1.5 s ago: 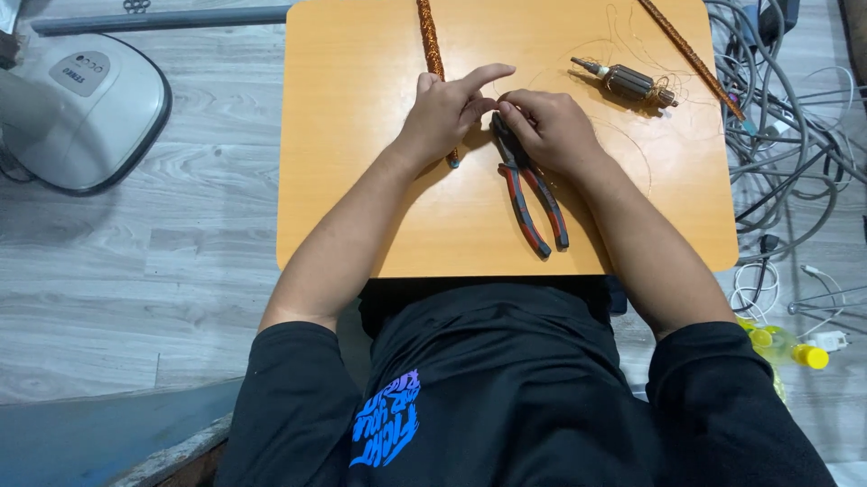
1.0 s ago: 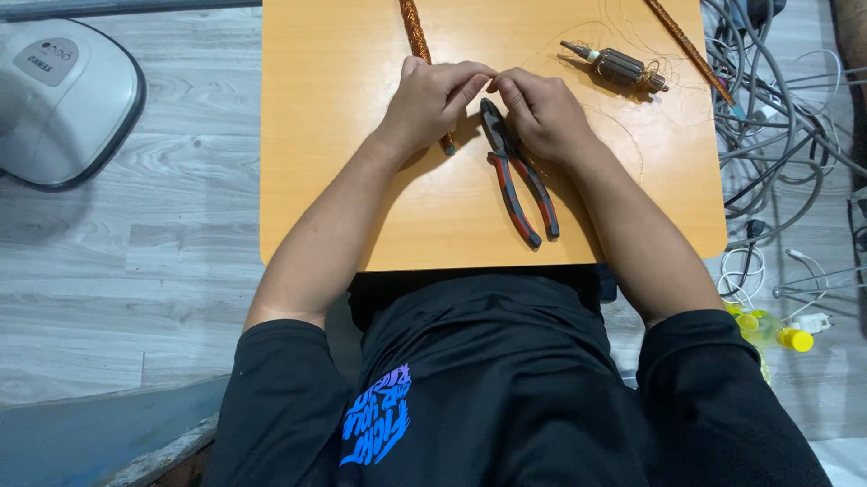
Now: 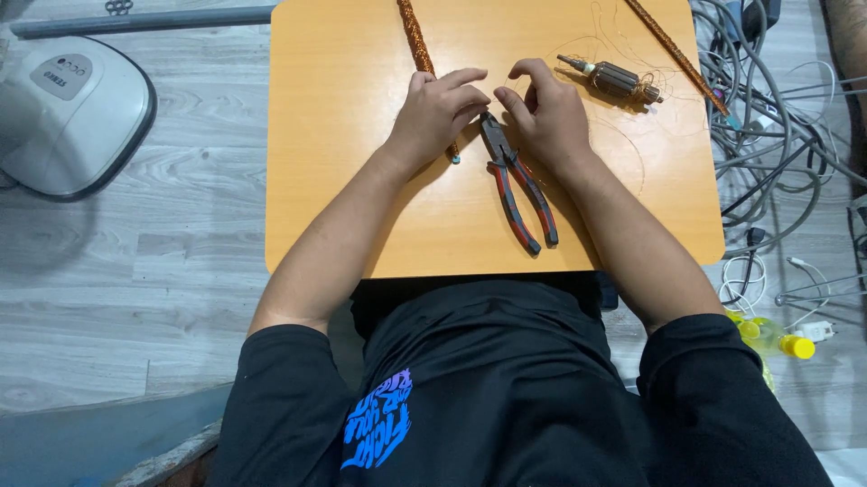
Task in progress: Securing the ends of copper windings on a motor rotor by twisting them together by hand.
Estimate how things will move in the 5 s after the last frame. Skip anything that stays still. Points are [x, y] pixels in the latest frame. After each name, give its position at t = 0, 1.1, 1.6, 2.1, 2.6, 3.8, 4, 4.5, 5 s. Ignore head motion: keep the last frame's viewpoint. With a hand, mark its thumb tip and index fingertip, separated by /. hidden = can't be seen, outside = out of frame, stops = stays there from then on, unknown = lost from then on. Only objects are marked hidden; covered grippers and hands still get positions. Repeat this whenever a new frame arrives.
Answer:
right hand: [499, 91]/[513, 81] [495, 110]/[498, 102] [496, 106]/[500, 104] [506, 106]/[492, 106] [491, 99]/[496, 102] [495, 101]/[506, 115] [496, 96]/[513, 120] [498, 92]/[503, 102] [494, 95]/[497, 102]

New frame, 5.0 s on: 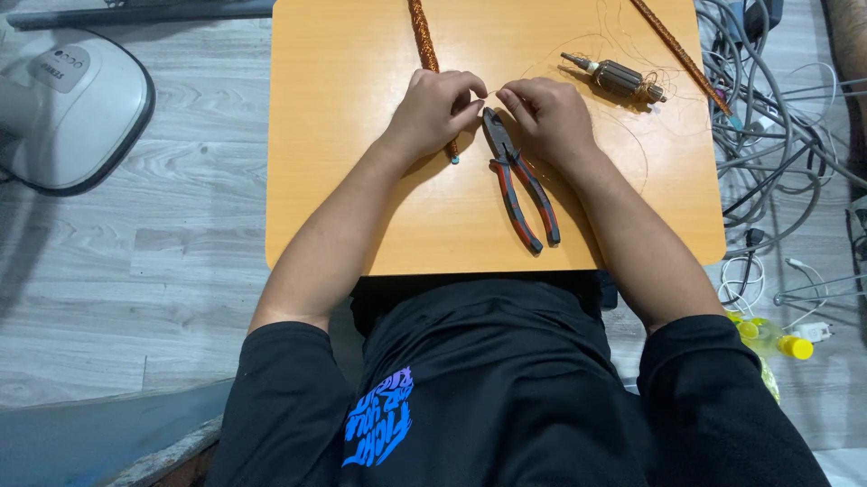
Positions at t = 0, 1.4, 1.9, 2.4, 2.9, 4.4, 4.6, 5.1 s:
left hand: [484, 105]/[484, 100] [487, 104]/[498, 101] [474, 99]/[475, 91] [479, 89]/[482, 56] [485, 106]/[491, 101] [492, 113]/[488, 115] [486, 112]/[482, 113] [472, 95]/[480, 94]

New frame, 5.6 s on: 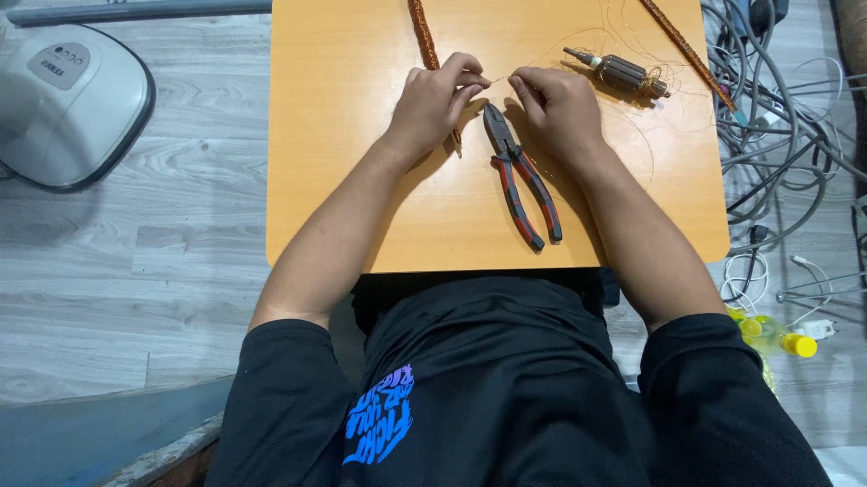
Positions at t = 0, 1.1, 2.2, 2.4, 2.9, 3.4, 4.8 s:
left hand: [480, 87]/[478, 74] [470, 89]/[466, 94] [477, 88]/[466, 94] [479, 89]/[470, 93] [480, 85]/[479, 82] [476, 89]/[482, 92] [484, 92]/[484, 91]

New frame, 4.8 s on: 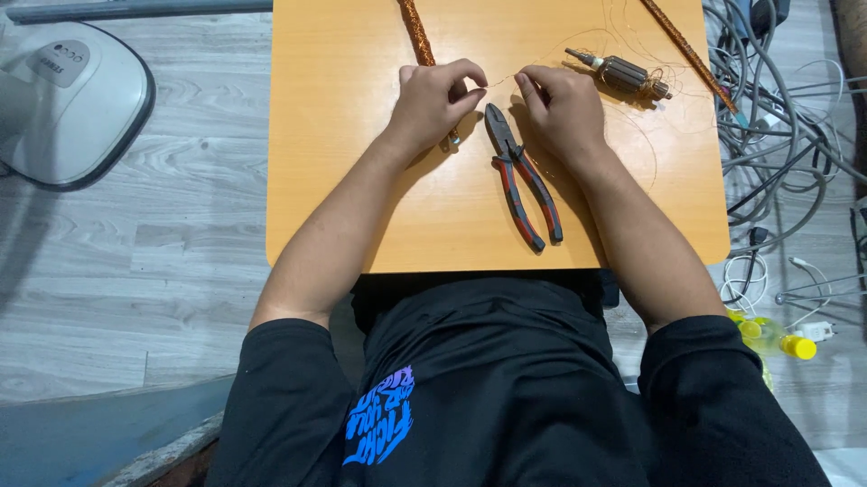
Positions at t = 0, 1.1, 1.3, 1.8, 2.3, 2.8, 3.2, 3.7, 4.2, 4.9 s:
left hand: [485, 92]/[486, 91] [490, 103]/[485, 108] [480, 101]/[486, 103] [486, 95]/[487, 103] [483, 93]/[482, 101] [481, 83]/[479, 91] [473, 79]/[473, 87] [474, 83]/[465, 90] [462, 92]/[468, 88] [484, 82]/[486, 90]
right hand: [518, 76]/[522, 90] [515, 78]/[521, 92] [515, 78]/[518, 88] [519, 76]/[527, 93] [520, 74]/[527, 93] [520, 75]/[525, 92] [515, 78]/[519, 91] [517, 80]/[517, 74] [515, 86]/[513, 83] [520, 86]/[508, 75]

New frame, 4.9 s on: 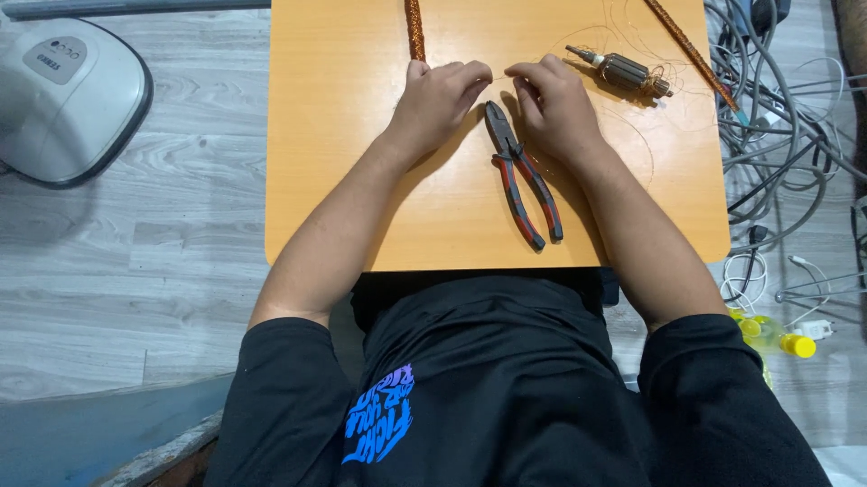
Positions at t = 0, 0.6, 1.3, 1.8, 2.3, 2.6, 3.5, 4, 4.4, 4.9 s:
right hand: [520, 83]/[508, 72] [506, 93]/[508, 91] [503, 96]/[505, 85] [505, 95]/[499, 85] [502, 89]/[503, 88] [509, 81]/[517, 78] [503, 99]/[503, 88] [511, 82]/[513, 87] [515, 80]/[514, 84] [506, 85]/[512, 84]

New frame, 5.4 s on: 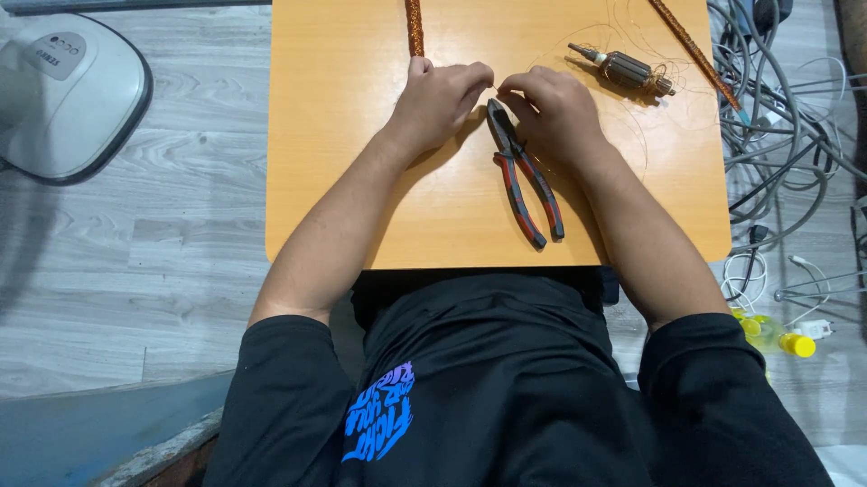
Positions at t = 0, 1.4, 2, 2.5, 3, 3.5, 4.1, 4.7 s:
copper-wire-wrapped rod: [416, 42] [416, 43] [411, 42] [411, 42] [415, 47] [420, 41] [452, 32] [475, 41]
left hand: [481, 82]/[485, 89] [484, 81]/[489, 90] [481, 93]/[482, 86] [482, 87]/[485, 95] [428, 63]/[402, 52] [424, 62]/[410, 45] [451, 62]/[449, 34] [465, 64]/[453, 62]
right hand: [504, 94]/[506, 91] [525, 66]/[517, 80] [512, 98]/[508, 94] [513, 87]/[515, 91] [523, 84]/[523, 90] [519, 90]/[515, 99] [518, 74]/[517, 79] [511, 75]/[511, 77]

